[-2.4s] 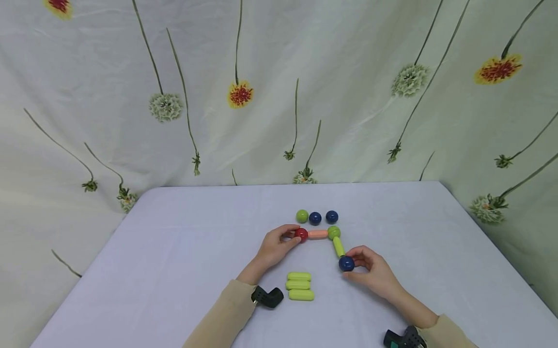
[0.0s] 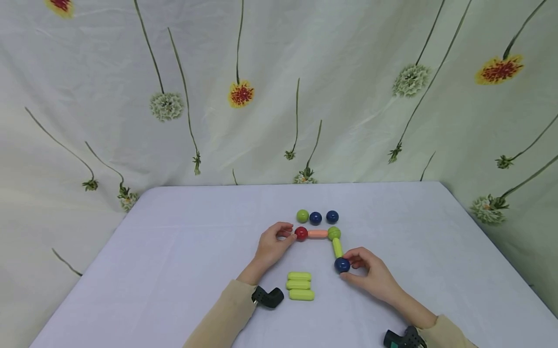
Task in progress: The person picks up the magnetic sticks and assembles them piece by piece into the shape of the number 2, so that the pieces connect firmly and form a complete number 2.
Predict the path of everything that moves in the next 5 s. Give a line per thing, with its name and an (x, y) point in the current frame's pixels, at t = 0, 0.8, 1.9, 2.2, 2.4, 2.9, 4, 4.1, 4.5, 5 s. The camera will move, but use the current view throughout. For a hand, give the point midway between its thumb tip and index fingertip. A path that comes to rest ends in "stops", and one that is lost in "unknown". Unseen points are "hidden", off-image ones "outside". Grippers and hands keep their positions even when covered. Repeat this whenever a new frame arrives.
lime green magnetic stick: (300, 276) (300, 276) (300, 276) (301, 274) (302, 273) (302, 269) (317, 264) stops
left hand: (284, 231) (290, 249) (297, 271) (298, 269) (298, 269) (298, 267) (315, 262) stops

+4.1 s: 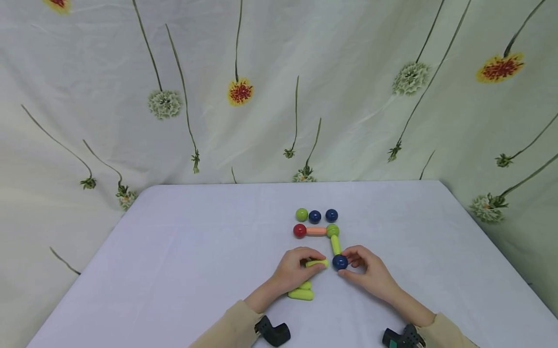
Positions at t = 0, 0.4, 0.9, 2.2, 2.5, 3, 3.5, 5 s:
left hand: (314, 261) (315, 262) (317, 262) (314, 263) (313, 262) (308, 250) (289, 219) (289, 211)

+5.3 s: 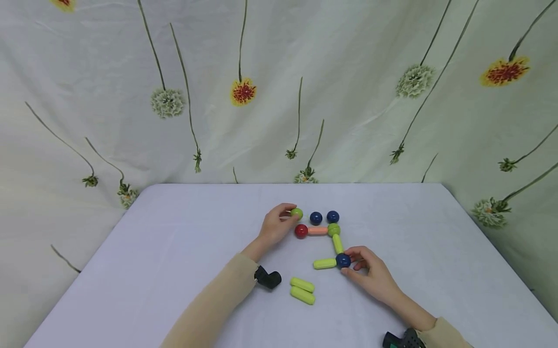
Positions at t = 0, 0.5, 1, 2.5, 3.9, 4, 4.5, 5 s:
green magnetic ball: (296, 215) (301, 219) (307, 241) (306, 261) stops
left hand: (287, 211) (291, 216) (297, 237) (297, 260) stops
right hand: (332, 261) (332, 261) (332, 261) (332, 261) (332, 259) (333, 257) (330, 251) (313, 264)

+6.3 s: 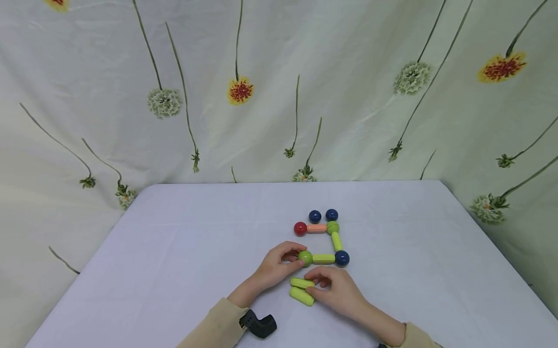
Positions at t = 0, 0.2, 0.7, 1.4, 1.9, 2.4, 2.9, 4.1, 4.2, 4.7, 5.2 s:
lime green magnetic stick: (303, 283) (303, 286) (301, 295) (305, 285) (310, 279) (312, 276) (314, 274) (312, 275) (311, 275) (308, 277) (307, 277)
lime green magnetic stick: (302, 296) (301, 299) (299, 308) stops
right hand: (294, 284) (294, 287) (291, 295) (296, 285) (301, 281) (304, 277) (305, 275) (303, 274) (303, 274) (300, 278) (299, 280)

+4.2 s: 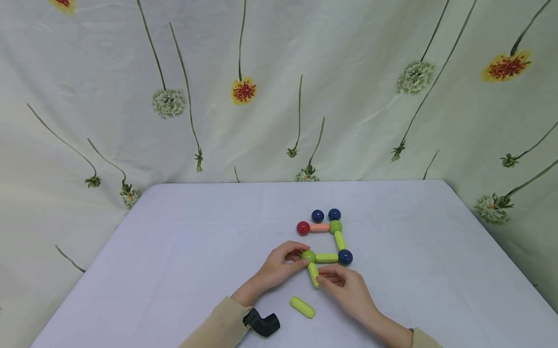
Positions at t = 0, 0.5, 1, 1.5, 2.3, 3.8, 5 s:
right hand: (306, 274) (303, 277) (302, 279) (302, 279) (317, 256) (325, 210) (323, 210)

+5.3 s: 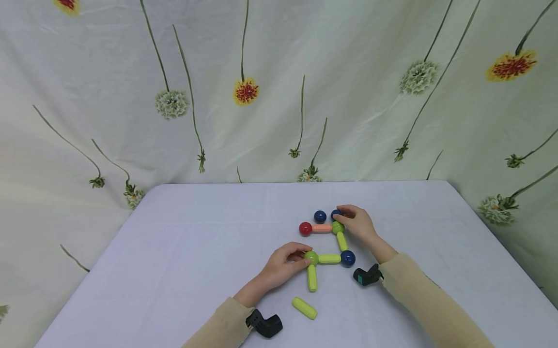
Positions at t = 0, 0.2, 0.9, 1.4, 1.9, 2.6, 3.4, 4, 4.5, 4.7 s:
dark blue magnetic ball: (337, 216) (338, 214) (351, 216) (347, 231) (334, 255) (322, 282) (322, 294) (319, 298) stops
right hand: (325, 211) (328, 210) (341, 211) (336, 226) (322, 252) (310, 279) (308, 290) (306, 294) stops

